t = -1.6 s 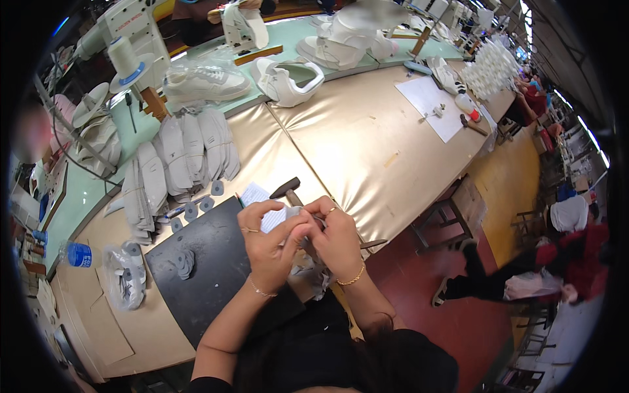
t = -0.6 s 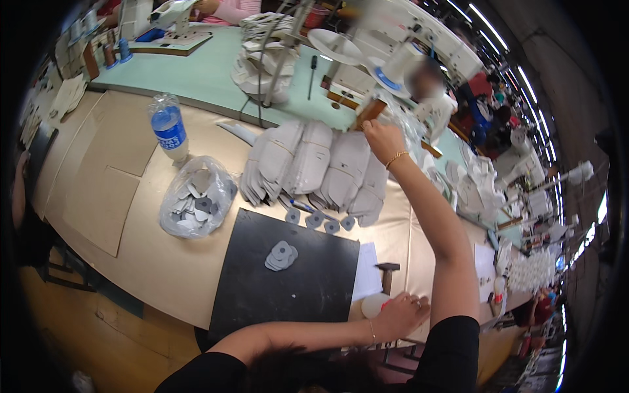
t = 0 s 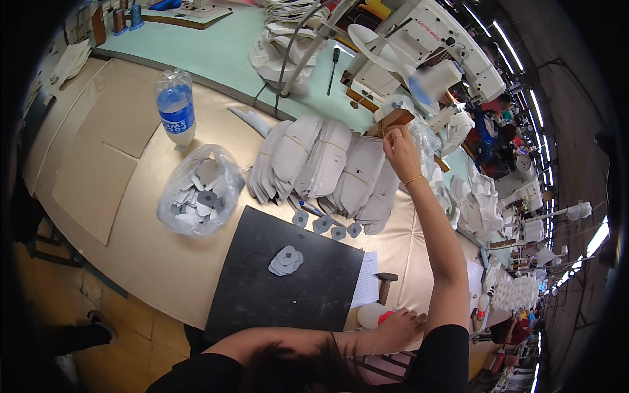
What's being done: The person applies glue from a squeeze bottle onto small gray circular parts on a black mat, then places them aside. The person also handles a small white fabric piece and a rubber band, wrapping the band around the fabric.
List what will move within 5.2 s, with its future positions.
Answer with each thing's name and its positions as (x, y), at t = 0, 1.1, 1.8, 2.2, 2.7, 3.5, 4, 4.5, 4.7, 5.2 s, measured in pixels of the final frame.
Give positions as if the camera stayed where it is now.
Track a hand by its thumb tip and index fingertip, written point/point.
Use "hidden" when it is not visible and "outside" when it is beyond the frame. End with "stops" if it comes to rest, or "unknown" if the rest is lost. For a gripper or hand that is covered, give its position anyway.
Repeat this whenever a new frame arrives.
glue squeeze bottle with red label and blue cap: (377, 316) hidden (395, 327) (395, 327) (395, 327) (409, 326) (398, 320) (402, 325) (399, 322) (394, 321)
yellow rubber band: (383, 131) hidden (397, 386) (378, 354) (364, 362) (424, 355) (435, 333) (413, 319) (399, 332) (402, 331)
left hand: (416, 335)/(422, 325) (415, 333)/(420, 320) outside/(376, 390) (380, 390)/(396, 344) (367, 366)/(359, 377) (430, 329)/(424, 325) (412, 325)/(410, 318) (404, 330)/(408, 321) stops
right hand: (385, 137)/(390, 136) (445, 256)/(438, 257) outside (373, 368)/(382, 347) (373, 374)/(372, 356) (413, 358)/(422, 343) (430, 336)/(434, 328) (409, 328)/(417, 325) (397, 344)/(404, 345) (412, 360)/(409, 358)

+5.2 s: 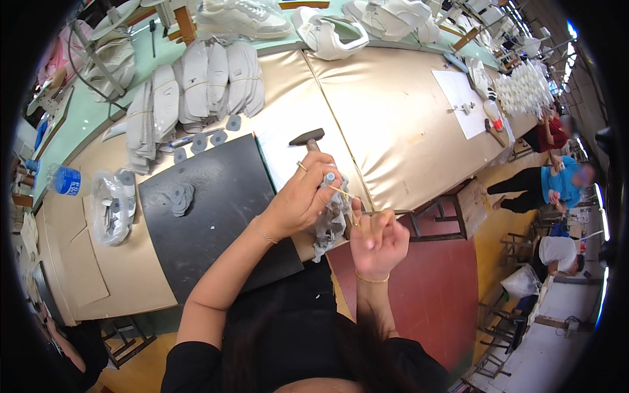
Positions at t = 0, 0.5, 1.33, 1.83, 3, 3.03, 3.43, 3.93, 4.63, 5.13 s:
glue squeeze bottle with red label and blue cap: (327, 184) (322, 204) (300, 181) (297, 181) (311, 179) (310, 180) (320, 193) (330, 172) (323, 208) (320, 178)
yellow rubber band: (341, 192) (337, 186) (314, 175) (310, 174) (324, 186) (323, 189) (338, 185) (342, 175) (357, 206) (326, 171)
left hand: (336, 187)/(337, 175) (337, 204)/(337, 187) (309, 180)/(314, 170) (305, 161)/(309, 157) (323, 161)/(323, 158) (322, 163)/(323, 160) (330, 193)/(329, 175) (340, 175)/(338, 162) (349, 218)/(349, 192) (339, 185)/(333, 168)
right hand: (391, 224)/(379, 224) (332, 198)/(333, 182) (343, 179)/(336, 155) (322, 205)/(332, 198) (332, 214)/(341, 213) (331, 218)/(340, 219) (349, 186)/(339, 162) (346, 196)/(353, 194) (393, 184)/(354, 189) (348, 244)/(366, 217)

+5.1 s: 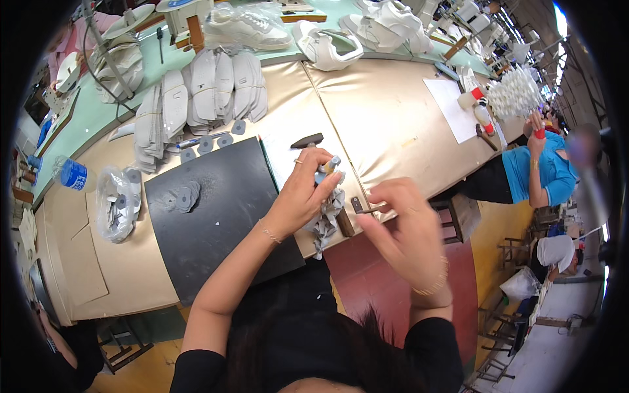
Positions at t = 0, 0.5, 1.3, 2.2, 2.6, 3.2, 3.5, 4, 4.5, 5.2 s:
glue squeeze bottle with red label and blue cap: (322, 175) (314, 196) (326, 170) (312, 191) (342, 168) (338, 159) (331, 158) (339, 151) (331, 156) (327, 170)
yellow rubber band: (328, 167) (326, 180) hidden (321, 183) (349, 152) (346, 147) (337, 142) (342, 138) (335, 141) (337, 153)
left hand: (340, 179)/(334, 165) (315, 195)/(317, 183) (302, 201)/(300, 191) (313, 194)/(331, 165) (340, 175)/(350, 135) (336, 172)/(345, 129) (336, 166)/(333, 123) (335, 165)/(337, 123) (335, 170)/(332, 127) (335, 177)/(336, 134)
right hand: (350, 227)/(366, 202) (324, 199)/(336, 187) (331, 202)/(340, 195) (332, 192)/(338, 181) (353, 160)/(357, 152) (352, 154)/(354, 155) (355, 156)/(355, 149) (349, 146)/(351, 146) (342, 152)/(346, 152) (340, 178)/(348, 176)

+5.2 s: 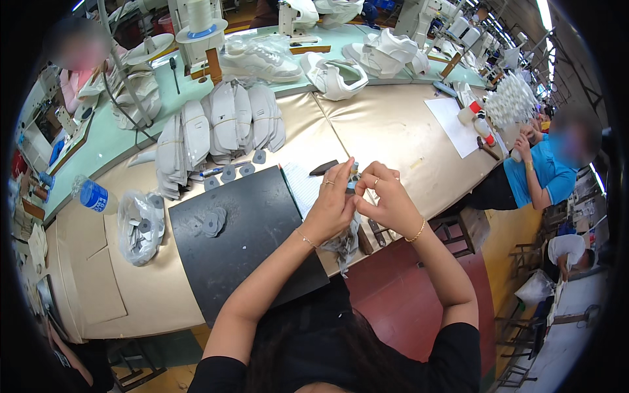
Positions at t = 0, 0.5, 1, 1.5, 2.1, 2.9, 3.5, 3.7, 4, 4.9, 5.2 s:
glue squeeze bottle with red label and blue cap: (350, 191) (360, 192) (360, 189) (357, 227) (360, 239) (334, 212) (313, 213) (288, 228) stops
left hand: (353, 199)/(352, 159) (355, 202)/(359, 166) (353, 199)/(351, 162) (359, 240)/(365, 219) (392, 259)/(410, 240) (359, 214)/(358, 200) (321, 222)/(317, 203) (243, 217)/(242, 214) (183, 203)/(174, 195) stops
right hand: (358, 199)/(366, 196) (362, 194)/(368, 192) (350, 207)/(359, 207) (405, 212)/(379, 218) (419, 258)/(411, 241) (371, 254)/(367, 222) (257, 246)/(242, 221) (235, 221)/(227, 207) (198, 190)/(203, 189) (193, 185)/(196, 185) (196, 177)/(198, 174)

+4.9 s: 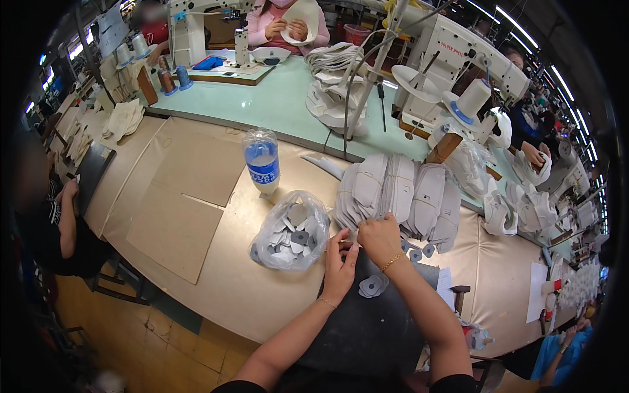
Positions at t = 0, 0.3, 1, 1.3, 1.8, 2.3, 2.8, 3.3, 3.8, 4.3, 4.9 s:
purple thread snips: hidden hidden (420, 283) (427, 307) (391, 328) (380, 336) (383, 336) (383, 337) (385, 326) (391, 325) (383, 329)
right hand: (363, 232)/(366, 234) (383, 235)/(386, 233) (449, 262)/(444, 266) (432, 284)/(432, 285) (373, 329)/(375, 329) (367, 338)/(369, 332) (369, 334)/(371, 334) (371, 336)/(373, 334) (378, 332)/(383, 312) (380, 328)/(390, 310) (373, 331)/(380, 314)

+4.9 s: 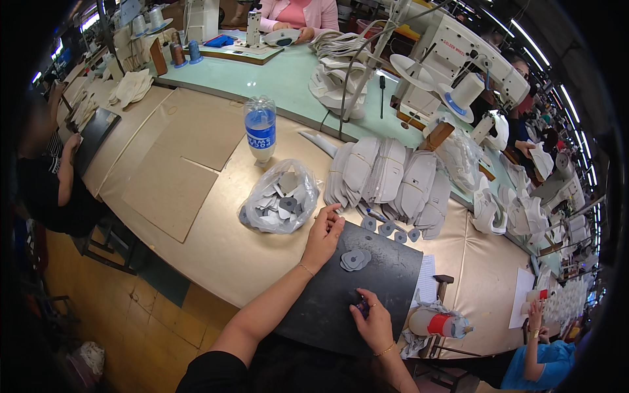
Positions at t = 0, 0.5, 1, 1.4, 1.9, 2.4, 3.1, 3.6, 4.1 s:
purple thread snips: (362, 307) (352, 305) (350, 304) (348, 304) (347, 304) (349, 305) (347, 305) (365, 313) (378, 327)
right hand: (352, 307)/(360, 290) (346, 310)/(352, 294) (345, 310)/(349, 295) (344, 310)/(348, 295) (344, 312)/(348, 297) (343, 311)/(351, 296) (342, 310)/(349, 297) (353, 314)/(363, 299) (366, 328)/(376, 313)

